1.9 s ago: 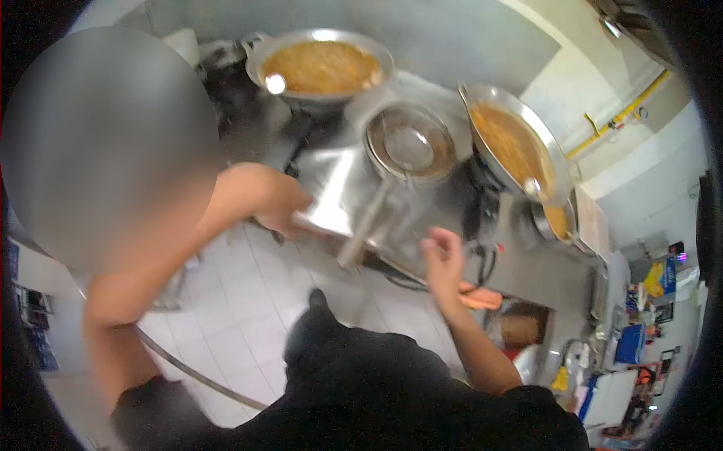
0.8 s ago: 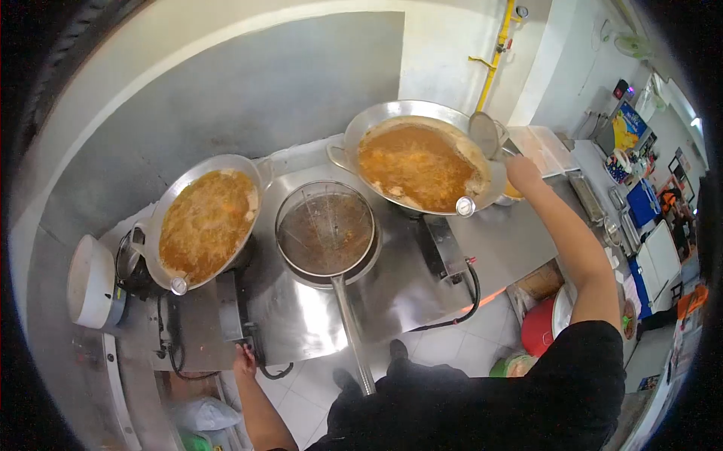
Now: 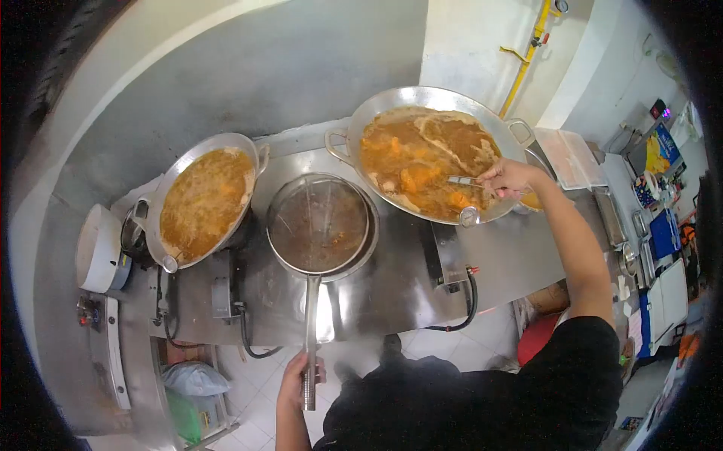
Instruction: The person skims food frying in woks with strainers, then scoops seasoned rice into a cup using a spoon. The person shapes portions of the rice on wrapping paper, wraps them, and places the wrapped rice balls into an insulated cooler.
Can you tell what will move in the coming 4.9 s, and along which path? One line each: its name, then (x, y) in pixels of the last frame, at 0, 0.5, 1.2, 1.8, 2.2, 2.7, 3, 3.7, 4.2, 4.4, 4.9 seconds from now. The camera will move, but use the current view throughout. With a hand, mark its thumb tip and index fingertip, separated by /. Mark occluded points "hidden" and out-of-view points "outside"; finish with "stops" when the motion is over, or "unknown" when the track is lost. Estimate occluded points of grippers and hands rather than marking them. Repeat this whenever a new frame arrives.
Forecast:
small mesh skimmer: (423, 177) (418, 124) (460, 139) (321, 221) (316, 223) (316, 223) (316, 223) (316, 223) hidden hidden hidden
left hand: (305, 354)/(317, 349) (294, 356)/(308, 359) (291, 356)/(305, 359) (272, 410)/(272, 413) outside outside outside outside outside outside (588, 427)/(588, 422)
right hand: (492, 187)/(481, 185) (466, 170)/(462, 165) (526, 192)/(520, 178) (413, 269)/(402, 255) (348, 282)/(353, 281) (174, 423)/(169, 414) (256, 433)/(255, 428) outside outside outside unknown

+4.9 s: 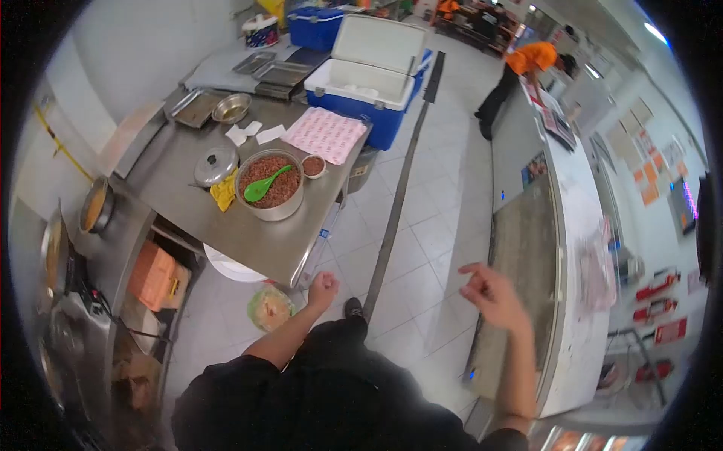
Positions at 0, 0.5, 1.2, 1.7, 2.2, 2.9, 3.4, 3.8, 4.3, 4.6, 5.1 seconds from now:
small white cup: (313, 167) (313, 158) (325, 117) (253, 188) (256, 215) (281, 208) (265, 173) (253, 181) (253, 183) (253, 186) (261, 178)
green plastic rice spoon: (260, 188) (260, 188) (260, 188) (260, 188) (266, 178) (268, 174) (257, 157) (257, 152) (271, 153) (273, 163) (265, 173)
portion of red-brown rice: (313, 166) (314, 160) (330, 124) (326, 130) stops
left hand: (338, 282)/(331, 276) (331, 160)/(298, 154) (332, 120)/(318, 108) (269, 184)/(261, 182) (236, 218)/(240, 214) (258, 202)/(266, 206) (249, 168)/(255, 167) (241, 183)/(242, 176) (240, 182)/(238, 184) (241, 177)/(239, 181) (246, 171)/(250, 170)
right hand: (464, 292)/(465, 276) (403, 201)/(400, 194) (384, 107)/(379, 106) (303, 127)/(296, 126) (276, 156)/(278, 158) (277, 171)/(281, 171) (269, 141)/(272, 142) (273, 142)/(281, 146) (283, 142)/(289, 144) (283, 153)/(286, 156) (288, 162)/(283, 160)

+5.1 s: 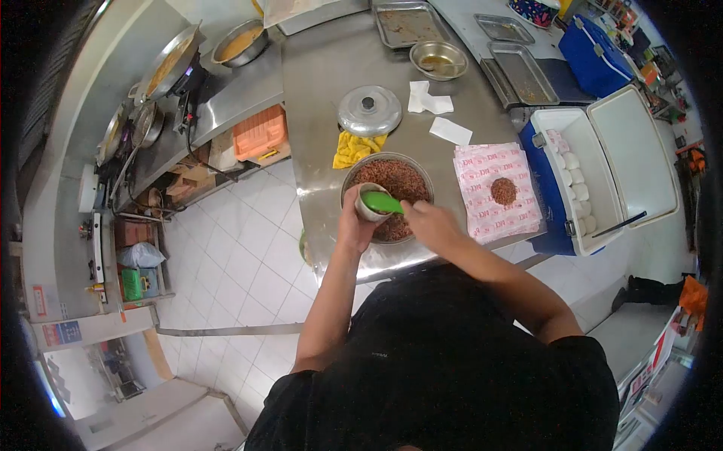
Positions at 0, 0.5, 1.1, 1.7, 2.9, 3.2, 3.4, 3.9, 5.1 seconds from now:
small white cup: (372, 203) (369, 206) (396, 267) (428, 218) stops
portion of red-brown rice: (374, 204) (373, 213) (398, 266) (430, 217) stops
left hand: (356, 188)/(367, 185) (360, 198)/(357, 193) (420, 281)/(397, 250) (489, 232)/(476, 219) (525, 218)/(516, 193) (526, 214)/(515, 188) (525, 211)/(513, 186) (526, 211)/(517, 186) (488, 187)/(488, 181)
right hand: (409, 220)/(409, 209) (390, 207)/(402, 216) (427, 196)/(423, 185) (537, 225)/(527, 211) (516, 166)/(525, 167) (508, 167)/(513, 149) (528, 195)/(529, 191) (510, 166)/(507, 150) (514, 188)/(513, 185)

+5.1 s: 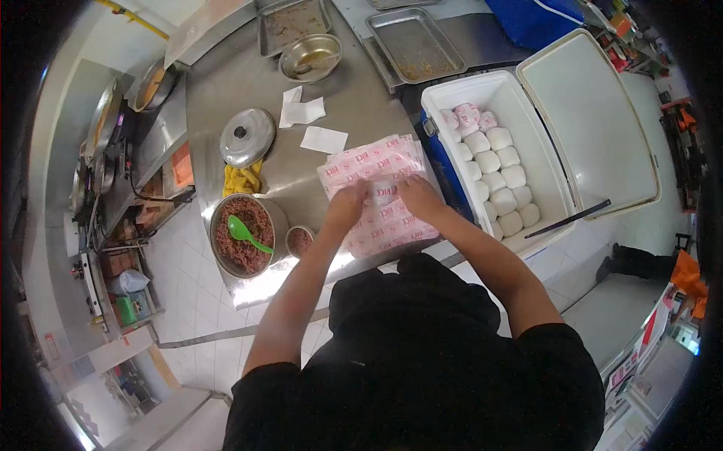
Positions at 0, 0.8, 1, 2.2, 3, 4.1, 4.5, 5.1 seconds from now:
small white cup: (299, 240) (299, 240) (299, 240) (303, 236) (357, 203) (215, 266) (216, 261) (220, 237)
green plastic rice spoon: (239, 229) (239, 229) (239, 229) (239, 229) (239, 229) (227, 224) (230, 236) (203, 238)
pink printed rice wrapper: (383, 193) (390, 175) (411, 189) (487, 111) stops
portion of red-brown rice: (299, 240) (299, 240) (299, 240) (301, 236) (384, 192) stops
left hand: (362, 200)/(363, 191) (391, 172)/(381, 173) (420, 182)/(404, 170) (328, 225)/(288, 233) (358, 219)/(350, 188) (192, 257)/(209, 248) (194, 254)/(207, 247) (204, 234)/(219, 222)
right hand: (401, 193)/(401, 188) (394, 180)/(401, 177) (415, 194)/(421, 182) (490, 99)/(494, 100) (484, 156)/(493, 139) (235, 227)/(244, 226) (240, 240)/(246, 239) (219, 241)/(213, 233)

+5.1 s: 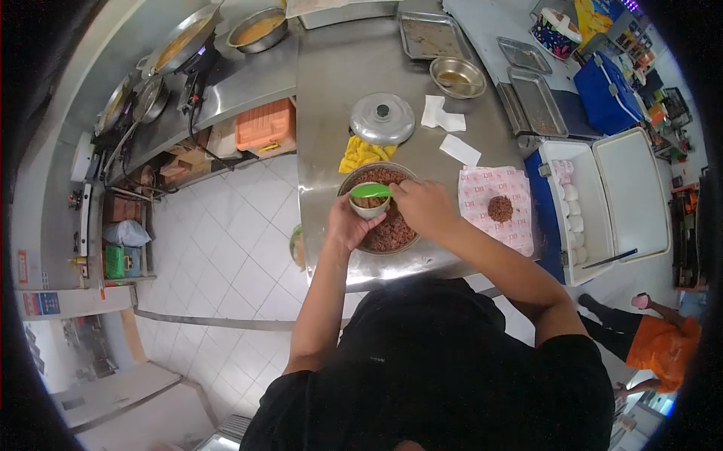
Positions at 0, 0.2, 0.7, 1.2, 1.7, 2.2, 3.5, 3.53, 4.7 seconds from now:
small white cup: (368, 201) (364, 199) (350, 210) (364, 215) (365, 213) (403, 260) (434, 239) stops
green plastic rice spoon: (369, 192) (390, 183) (399, 210) (372, 212) (367, 202) stops
portion of red-brown rice: (368, 202) (365, 198) (354, 210) (367, 217) (368, 220) (403, 260) (434, 239) stops
left hand: (350, 190)/(370, 185) (345, 194)/(357, 184) (338, 205)/(340, 195) (351, 200)/(358, 196) (357, 209)/(352, 199) (422, 283)/(398, 241) (501, 257)/(501, 240) (504, 253)/(503, 237) (523, 247)/(518, 219)
right hand: (405, 200)/(395, 190) (415, 198)/(415, 203) (414, 215)/(420, 219) (399, 229)/(399, 221) (384, 218)/(391, 224) (461, 217)/(459, 215) (522, 247)/(520, 245) (523, 242)/(521, 240) (531, 227)/(531, 234)

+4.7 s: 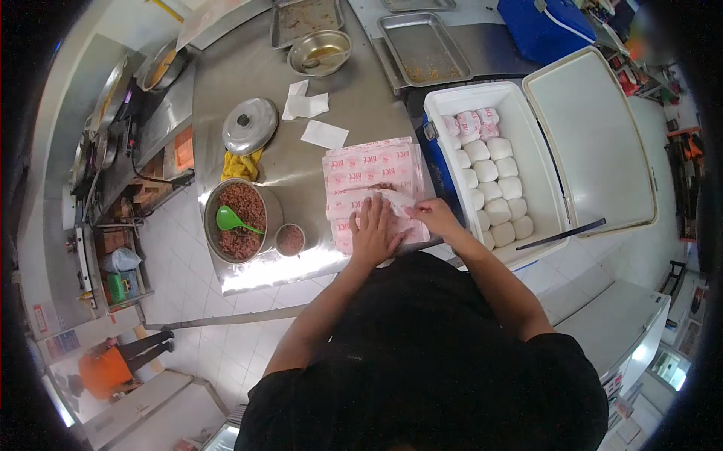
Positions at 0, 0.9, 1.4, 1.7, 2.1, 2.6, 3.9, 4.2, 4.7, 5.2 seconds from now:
small white cup: (289, 239) (289, 239) (289, 239) (289, 239) (289, 239) (289, 239) (328, 224) (376, 185) (257, 243) (215, 270)
pink printed rice wrapper: (374, 194) (368, 199) (378, 200) (378, 196) (377, 196) (399, 189) (461, 137) (463, 141) (405, 152) hidden
portion of red-brown rice: (289, 239) (289, 239) (289, 239) (289, 239) (289, 239) (289, 239) (327, 222) (346, 209) (375, 189) (375, 189)
left hand: (403, 235)/(386, 202) (402, 230)/(383, 213) (362, 226)/(365, 211) (359, 205)/(358, 194) (363, 197)/(362, 195) (391, 172)/(375, 172) (345, 232)/(312, 214) (390, 206)/(388, 176) (248, 248)/(243, 229) (193, 259)/(207, 248)
right hand: (407, 210)/(416, 216) (378, 210)/(377, 200) (398, 214)/(396, 199) (399, 198)/(398, 194) (387, 190)/(392, 195) (389, 194)/(399, 185) (447, 137)/(452, 136) (451, 137)/(467, 134) (279, 192)/(277, 184) (238, 215)/(244, 214)

